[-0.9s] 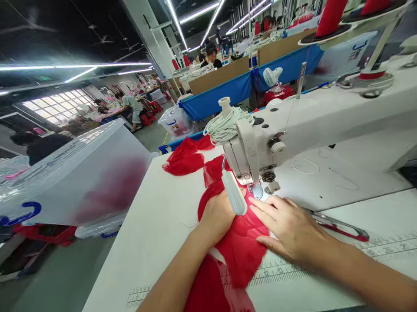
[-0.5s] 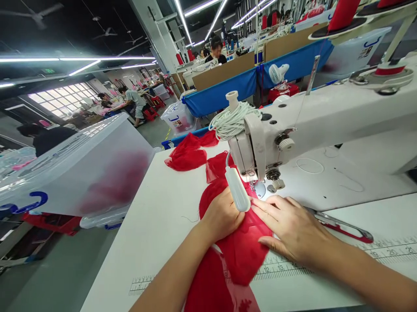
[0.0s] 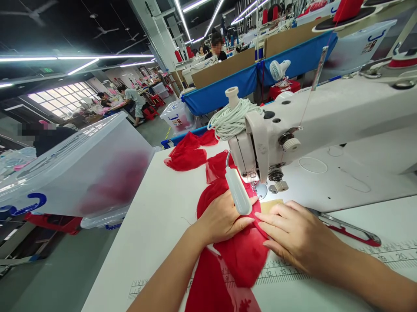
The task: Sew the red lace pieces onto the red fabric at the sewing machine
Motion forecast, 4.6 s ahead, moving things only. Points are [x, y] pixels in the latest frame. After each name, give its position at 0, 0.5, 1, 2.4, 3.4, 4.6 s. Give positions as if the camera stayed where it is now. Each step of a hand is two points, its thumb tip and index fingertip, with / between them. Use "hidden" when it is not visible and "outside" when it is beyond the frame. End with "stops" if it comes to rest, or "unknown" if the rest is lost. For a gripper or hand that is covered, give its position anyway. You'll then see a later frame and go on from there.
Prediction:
left hand: [255, 218]/[257, 202] [257, 222]/[255, 206] [256, 222]/[253, 209] [242, 210]/[248, 211] [250, 223]/[259, 215] [255, 221]/[250, 214]
right hand: [265, 237]/[257, 225] [267, 235]/[257, 226] [267, 232]/[259, 228] [266, 223]/[256, 209] [269, 229]/[257, 216] [264, 218]/[254, 206]

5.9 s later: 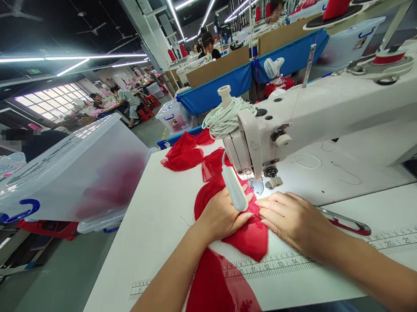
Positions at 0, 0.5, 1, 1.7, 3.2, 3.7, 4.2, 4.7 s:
red fabric piece with lace: [242, 232] [242, 235] [241, 234] [241, 230] [240, 224] stops
right hand: [266, 217]/[263, 219] [270, 240]/[269, 244] [268, 237]/[275, 246] [265, 226]/[273, 237] [267, 218]/[265, 225] [269, 219]/[266, 226] stops

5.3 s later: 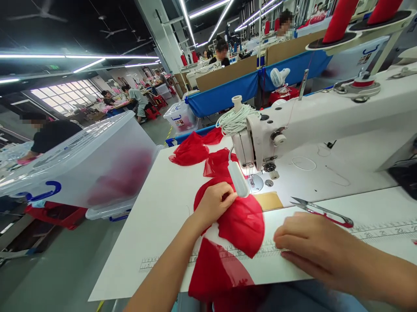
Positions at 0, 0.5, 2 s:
red fabric piece with lace: [237, 220] [237, 229] [233, 231]
left hand: [234, 191]/[231, 204] [243, 208]/[234, 195] [236, 205]/[230, 176]
right hand: [286, 246]/[285, 256] [319, 214]/[316, 210] [242, 190]/[246, 196]

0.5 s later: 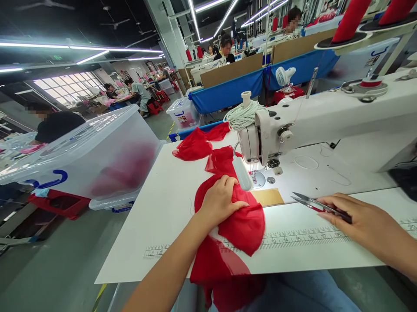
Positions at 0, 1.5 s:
left hand: [244, 202]/[236, 190] [238, 199]/[233, 171]
right hand: [319, 210]/[316, 207] [244, 185]/[248, 191]

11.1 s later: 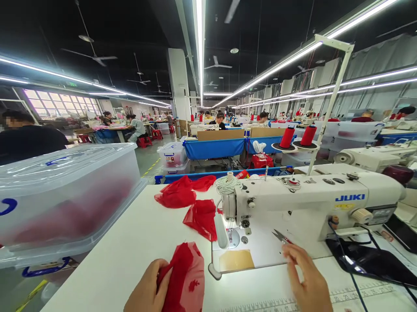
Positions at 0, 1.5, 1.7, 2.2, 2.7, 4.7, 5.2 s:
red fabric piece with lace: [185, 277] outside outside outside outside outside outside
chain of red lace pieces: [182, 195] [182, 195] [182, 195] [183, 201] [171, 226] [155, 239] [146, 237]
red-handled thread snips: [284, 240] [293, 247] stops
left hand: [171, 264]/[169, 269] [227, 280]/[236, 277] [232, 296]/[247, 290] [204, 253]/[215, 250] [206, 252]/[205, 259] outside/[108, 310] outside/[60, 287]
right hand: [285, 257]/[278, 250] [253, 283]/[251, 283] [247, 293]/[244, 269] [247, 288]/[246, 292] [243, 292]/[237, 300] [225, 270]/[223, 266] [223, 275]/[223, 269]

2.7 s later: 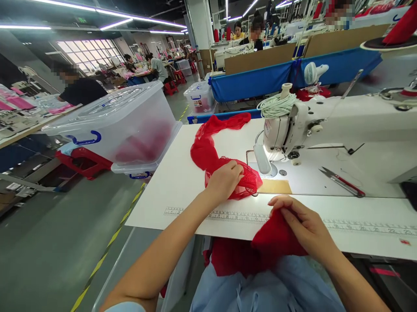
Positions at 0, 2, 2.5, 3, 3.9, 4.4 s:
red fabric piece with lace: [277, 238] [268, 227] [268, 231] [268, 226] [268, 218] [269, 213]
chain of red lace pieces: [207, 154] [195, 162] [188, 161] [195, 151] [204, 137] [204, 137]
left hand: [242, 176]/[241, 180] [166, 202]/[175, 198] [140, 201]/[142, 183] [144, 185]/[145, 178] [266, 197]/[267, 203] [261, 183]/[263, 191]
right hand: [281, 205]/[273, 209] [262, 189]/[258, 187] [259, 192]/[257, 189] unknown

